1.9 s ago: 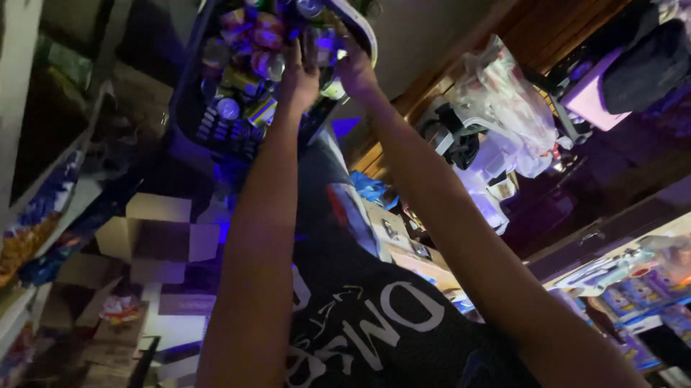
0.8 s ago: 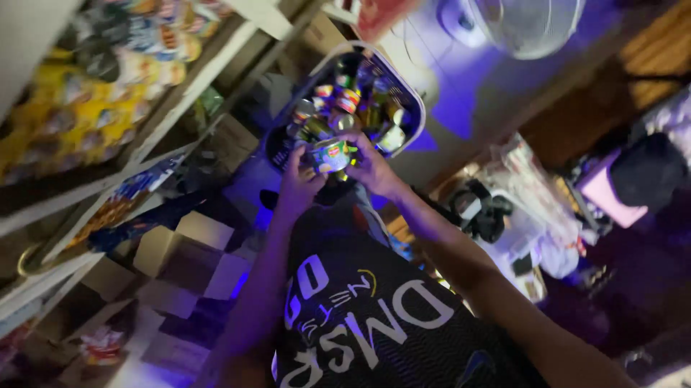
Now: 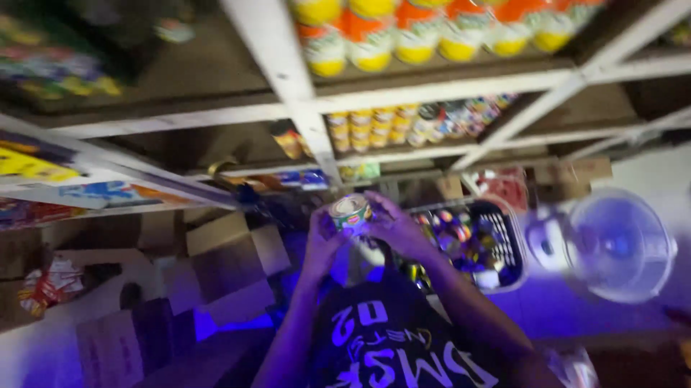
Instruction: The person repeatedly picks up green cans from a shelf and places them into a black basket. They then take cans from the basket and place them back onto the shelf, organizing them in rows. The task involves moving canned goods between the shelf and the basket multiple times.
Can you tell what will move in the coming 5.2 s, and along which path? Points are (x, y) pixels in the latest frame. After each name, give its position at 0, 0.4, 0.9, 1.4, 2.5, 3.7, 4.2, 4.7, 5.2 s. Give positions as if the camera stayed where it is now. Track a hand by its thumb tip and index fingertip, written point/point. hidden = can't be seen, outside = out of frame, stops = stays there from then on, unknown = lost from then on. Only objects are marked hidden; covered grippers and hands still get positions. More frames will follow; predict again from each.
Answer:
short green Del Monte can: (350, 213) (249, 152) (167, 5) outside outside hidden hidden hidden hidden
left hand: (349, 232)/(335, 209) (251, 177)/(223, 143) (168, 42)/(128, 1) (171, 36)/outside (174, 34)/outside (418, 239)/(418, 241) (465, 278)/(465, 272) (488, 283)/(473, 281) (476, 284)/(466, 280)
right hand: (366, 229)/(369, 193) (267, 174)/(263, 126) (169, 37)/outside (174, 4)/outside (176, 19)/outside (445, 302)/(448, 287) (480, 300)/(491, 297) (493, 293)/(502, 285) (502, 295)/(495, 291)

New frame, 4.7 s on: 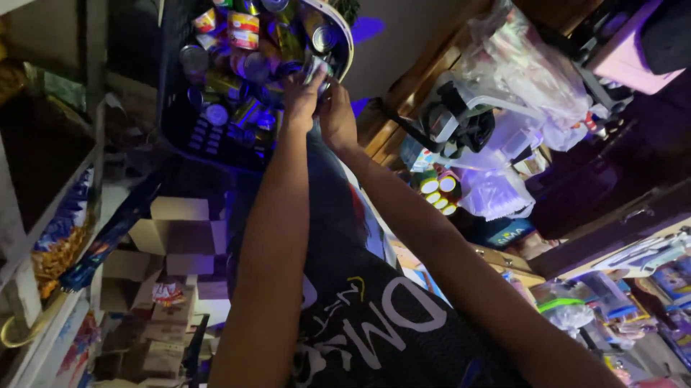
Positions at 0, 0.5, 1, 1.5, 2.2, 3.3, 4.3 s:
short green Del Monte can: (315, 73) (311, 109) (289, 152) (240, 230) (133, 328) outside outside
left hand: (321, 71)/(311, 74) (302, 115)/(297, 103) (275, 157)/(269, 137) (225, 231)/(240, 196) (149, 314)/(116, 301) outside outside
right hand: (326, 103)/(328, 77) (331, 109)/(327, 95) (300, 158)/(292, 121) (266, 193)/(254, 171) (159, 313)/(122, 298) outside outside

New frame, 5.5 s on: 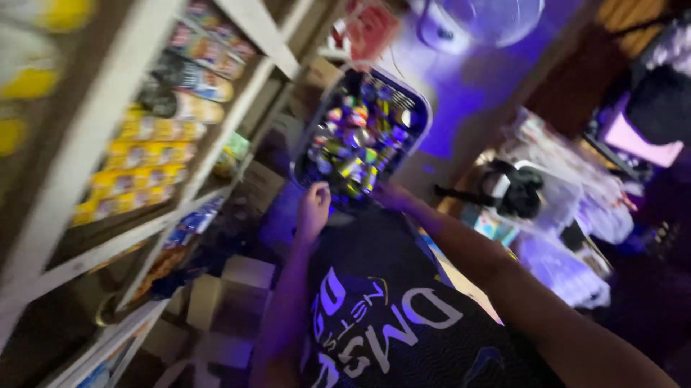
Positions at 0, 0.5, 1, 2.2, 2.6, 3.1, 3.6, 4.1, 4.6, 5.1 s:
slim olive-gold can: hidden hidden (386, 158) (373, 155) (333, 159) (230, 213) (16, 355) outside outside outside
left hand: (328, 189)/(325, 184) (365, 175)/(363, 173) (388, 173)/(381, 169) (375, 165)/(367, 156) (335, 174)/(324, 158) (245, 230)/(222, 216) (65, 347)/(9, 361) outside outside outside
right hand: (369, 195)/(367, 188) (386, 181)/(385, 179) (390, 163)/(399, 146) (384, 152)/(378, 143) (342, 163)/(330, 143) (245, 214)/(221, 196) (58, 359)/outside outside outside outside

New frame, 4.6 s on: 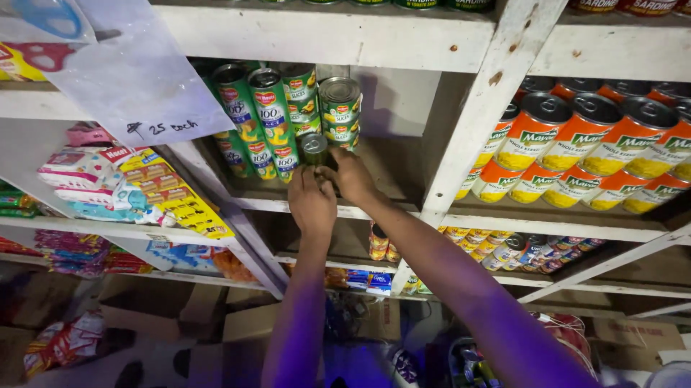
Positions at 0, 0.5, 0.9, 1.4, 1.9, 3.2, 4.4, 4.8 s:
slim olive-gold can with white sticker: hidden hidden hidden hidden hidden outside outside (507, 336)
left hand: (323, 179)/(312, 166) (325, 180)/(313, 164) (328, 181)/(315, 163) (327, 180)/(316, 170) (431, 326)/(431, 317) outside outside/(532, 386) (502, 364)/(487, 334)
right hand: (318, 169)/(325, 153) (318, 167)/(327, 153) (321, 164)/(327, 151) (321, 167)/(329, 157) (434, 387)/(432, 377) outside outside/(561, 377) (516, 355)/(509, 322)

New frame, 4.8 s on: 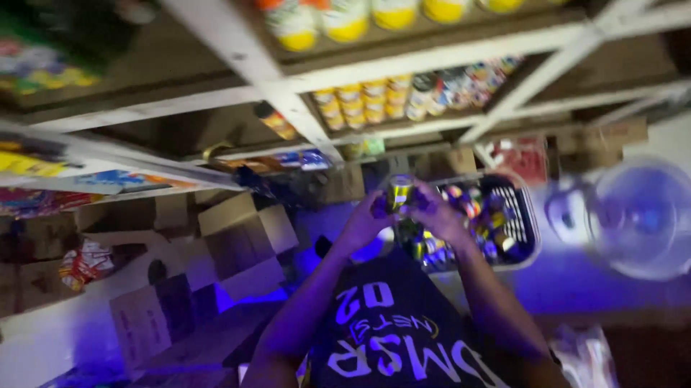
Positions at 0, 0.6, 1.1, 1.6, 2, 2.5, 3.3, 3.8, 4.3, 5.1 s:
slim olive-gold can with white sticker: (399, 194) (152, 99) (88, 58) (82, 50) stops
slim olive-gold can: hidden hidden hidden hidden hidden hidden hidden hidden (429, 244) (457, 244)
left hand: (398, 218)/(389, 193) (179, 132)/(143, 107) (122, 90)/(74, 75) (120, 83)/(73, 68) (120, 82)/(81, 71) (117, 100)/(81, 87) (420, 243)/(419, 238) (427, 243)/(427, 234) (413, 244)/(419, 230) (445, 243)/(445, 240)
right hand: (402, 211)/(402, 179) (170, 130)/(153, 68) (115, 78)/(82, 19) (106, 75)/(89, 19) (105, 74)/(93, 18) (128, 94)/(118, 52) (446, 270)/(449, 261) (448, 249)/(455, 239) (434, 241)/(436, 234) (467, 242)/(467, 237)

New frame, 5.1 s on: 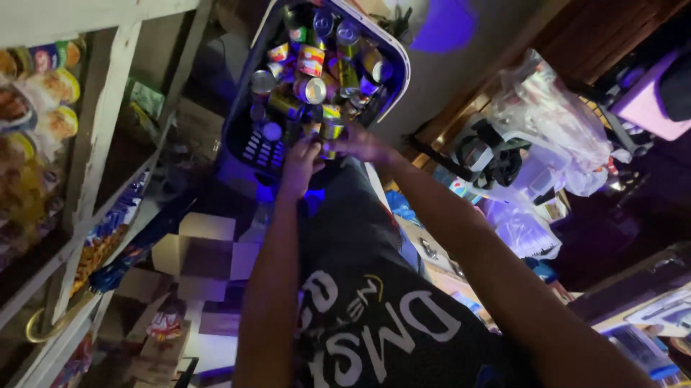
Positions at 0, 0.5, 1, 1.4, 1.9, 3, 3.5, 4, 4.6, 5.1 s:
slim olive-gold can: (327, 140) (290, 161) (117, 270) outside outside outside outside outside outside hidden
left hand: (317, 146)/(317, 135) (286, 185)/(272, 159) (145, 301)/(104, 284) outside outside outside outside outside outside (248, 214)/(245, 205)
right hand: (327, 146)/(328, 123) (294, 188)/(281, 152) (149, 304)/(108, 267) outside outside outside outside outside (26, 384)/(18, 355) (285, 189)/(283, 179)

